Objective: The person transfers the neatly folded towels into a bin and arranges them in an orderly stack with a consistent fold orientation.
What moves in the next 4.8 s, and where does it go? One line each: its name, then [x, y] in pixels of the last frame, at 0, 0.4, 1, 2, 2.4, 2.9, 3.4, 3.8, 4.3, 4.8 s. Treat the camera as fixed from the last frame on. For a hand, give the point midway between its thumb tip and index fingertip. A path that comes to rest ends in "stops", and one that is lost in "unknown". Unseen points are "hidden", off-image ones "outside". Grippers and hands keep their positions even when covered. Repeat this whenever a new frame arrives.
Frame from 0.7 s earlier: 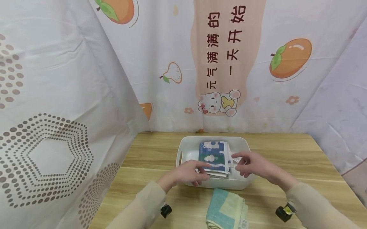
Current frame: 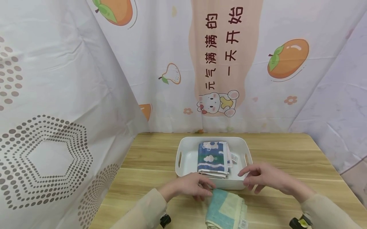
left hand: [213, 195] [212, 204] [210, 208] [214, 206] [217, 209] [218, 204] [219, 202] [220, 203] [224, 204] [224, 203]
right hand: [242, 181] [244, 192] [244, 202] [240, 207] [241, 211] [241, 211] [241, 210] [238, 210] [236, 209] [241, 210]

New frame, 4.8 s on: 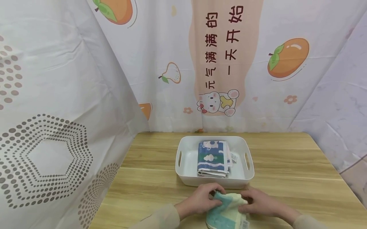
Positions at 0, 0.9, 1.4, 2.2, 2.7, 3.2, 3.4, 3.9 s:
folded teal and yellow towel: [227, 212] [227, 200] [227, 190] [221, 173] [218, 162] [215, 154] stops
left hand: [224, 202] [219, 184] [215, 173] [209, 159] [204, 151] [208, 150] stops
right hand: [241, 209] [239, 194] [236, 182] [233, 161] [231, 153] [223, 152] stops

